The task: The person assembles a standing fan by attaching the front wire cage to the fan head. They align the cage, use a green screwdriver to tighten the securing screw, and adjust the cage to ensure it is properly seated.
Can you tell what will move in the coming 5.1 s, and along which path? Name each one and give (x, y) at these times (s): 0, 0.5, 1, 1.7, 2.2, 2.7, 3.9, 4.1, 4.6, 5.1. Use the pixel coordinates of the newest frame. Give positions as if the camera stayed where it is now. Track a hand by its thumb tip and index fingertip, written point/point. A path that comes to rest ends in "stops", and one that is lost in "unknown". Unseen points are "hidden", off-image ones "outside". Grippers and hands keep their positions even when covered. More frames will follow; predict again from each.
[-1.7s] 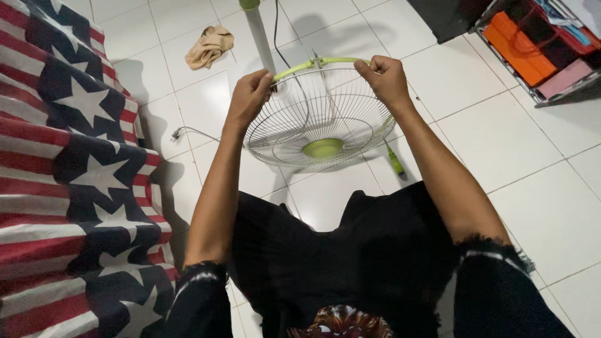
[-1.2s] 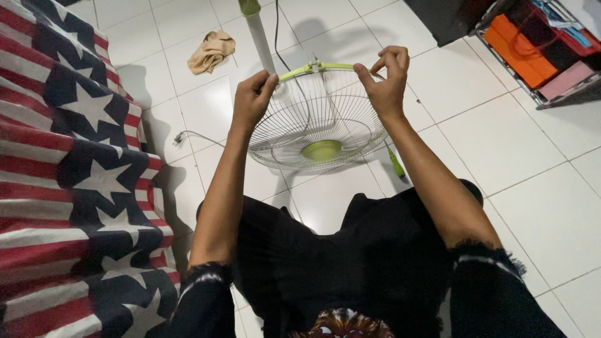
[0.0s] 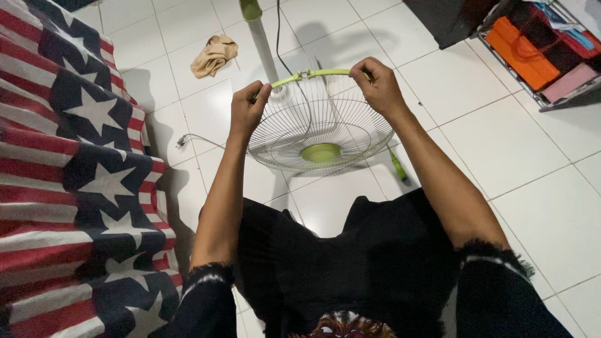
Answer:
wire fan cage with green rim and hub: (319, 126) (322, 124) (323, 125) (322, 124) (317, 129) (318, 127) (342, 93) (340, 93) (336, 79) (321, 61)
left hand: (267, 85)/(264, 100) (254, 94)/(256, 107) (249, 96)/(252, 107) (247, 103)/(246, 115) (234, 107)/(237, 121) (226, 120)/(239, 133) (232, 124)/(248, 123) (224, 121)/(246, 126) (219, 109)/(233, 114) (190, 90)/(199, 95)
right hand: (352, 72)/(354, 77) (367, 74)/(379, 91) (375, 78)/(377, 90) (394, 86)/(392, 98) (395, 92)/(386, 106) (405, 95)/(390, 108) (461, 38)/(444, 44) (459, 38)/(441, 45) (468, 14)/(445, 34) (464, 55)/(439, 39)

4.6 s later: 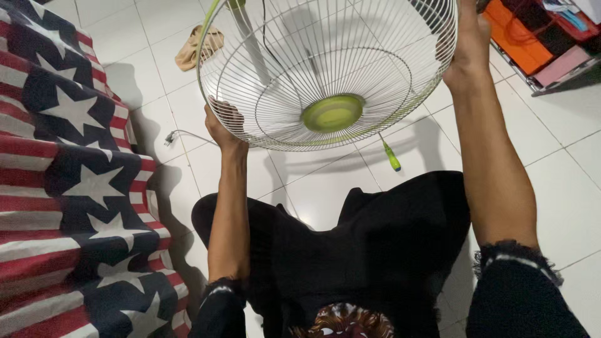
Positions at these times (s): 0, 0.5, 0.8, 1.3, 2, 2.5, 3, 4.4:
wire fan cage with green rim and hub: (329, 68) (312, 48) (323, 40) (307, 35) (320, 45) (327, 48) (328, 51) (348, 61)
left hand: (208, 101)/(222, 107) (175, 82)/(186, 88) (169, 72)/(182, 78) (171, 76)/(182, 83) (179, 81)/(195, 88) (183, 90)/(199, 90) (189, 87)/(201, 100) (200, 119)/(222, 111)
right hand: outside/(441, 17) (460, 39)/(434, 23) (438, 74)/(421, 73) (383, 97)/(350, 88) (390, 80)/(373, 100) (393, 82)/(373, 67) (394, 90)/(371, 75) (410, 103)/(387, 83)

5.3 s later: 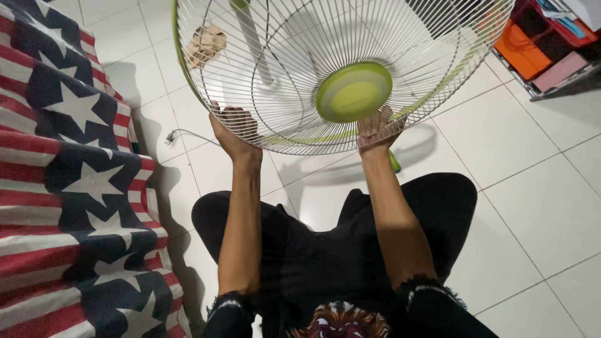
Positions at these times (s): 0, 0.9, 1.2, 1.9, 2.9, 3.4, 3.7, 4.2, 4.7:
wire fan cage with green rim and hub: (343, 58) (330, 58) (340, 59) (312, 84) (315, 128) stops
left hand: (211, 106)/(231, 115) (218, 119)/(231, 125) (219, 112)/(230, 112) (219, 125)/(229, 128) (232, 85)/(234, 76) (296, 74)/(294, 79) (298, 73)/(296, 78) (303, 74)/(303, 70) (308, 75)/(307, 60)
right hand: (403, 104)/(382, 88) (405, 103)/(394, 117) (401, 103)/(391, 111) (429, 75)/(406, 80) (403, 100)/(398, 120) (401, 100)/(390, 112) (382, 77)/(376, 77) (336, 76)/(338, 73) (339, 76)/(343, 78)

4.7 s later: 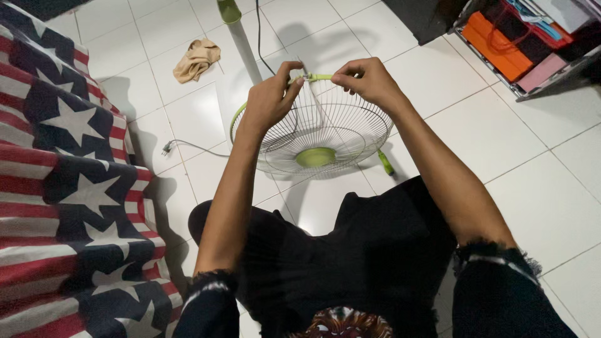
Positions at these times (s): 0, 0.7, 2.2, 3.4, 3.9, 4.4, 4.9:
wire fan cage with green rim and hub: (313, 131) (312, 133) (295, 129) (294, 140) (286, 134) stops
left hand: (303, 80)/(301, 67) (309, 84)/(305, 74) (250, 83)/(249, 81) (211, 122)/(215, 120) (203, 126)/(207, 124) (205, 127)/(210, 125) (209, 122)/(215, 121)
right hand: (332, 81)/(336, 83) (331, 83)/(338, 83) (366, 124)/(362, 120) (372, 125)/(366, 127) (365, 133)/(360, 131) (364, 132)/(359, 131) (367, 144)/(361, 146)

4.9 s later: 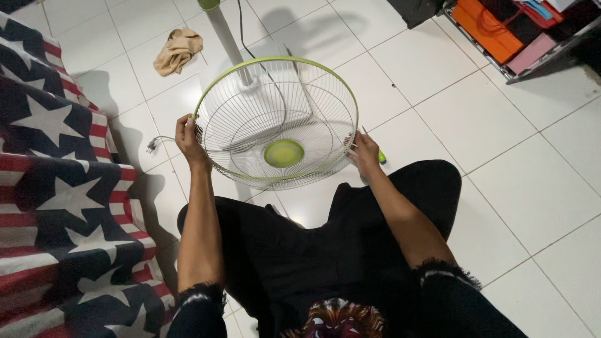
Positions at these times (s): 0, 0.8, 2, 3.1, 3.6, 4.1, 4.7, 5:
wire fan cage with green rim and hub: (278, 126) (287, 128) (309, 126) (320, 127) (328, 130) (341, 126) (346, 121) (348, 121)
left hand: (190, 119)/(196, 117) (197, 117)/(203, 116) (233, 97)/(237, 97) (283, 86)/(273, 74) (299, 90)/(288, 64) (259, 107)/(267, 108) (263, 135)/(265, 128) (266, 134)/(268, 124)
right hand: (358, 134)/(352, 136) (353, 152)/(349, 148) (364, 157)/(363, 149) (282, 83)/(297, 86) (298, 82)/(302, 83) (331, 74)/(334, 74) (341, 67)/(344, 65) (345, 67)/(347, 64)

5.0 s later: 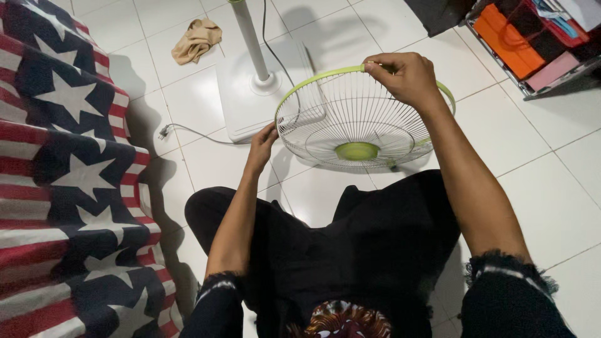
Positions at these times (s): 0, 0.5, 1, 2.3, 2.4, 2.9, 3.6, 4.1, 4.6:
wire fan cage with green rim and hub: (362, 122) (361, 120) (357, 122) (363, 124) (361, 125) (354, 105) (352, 86) (359, 76) (362, 71)
left hand: (277, 130)/(279, 121) (278, 129)/(285, 126) (273, 127)/(279, 124) (299, 163)/(300, 154) (299, 162)/(302, 152) (300, 162)/(297, 149) (312, 158)/(302, 140) (314, 154)/(306, 140) (325, 157)/(297, 137)
right hand: (368, 68)/(369, 65) (376, 63)/(376, 63) (386, 60)/(384, 57) (407, 60)/(404, 58) (406, 61)/(403, 59) (425, 38)/(419, 39) (451, 17)/(442, 33) (485, 19)/(470, 30) (497, 18)/(477, 21)

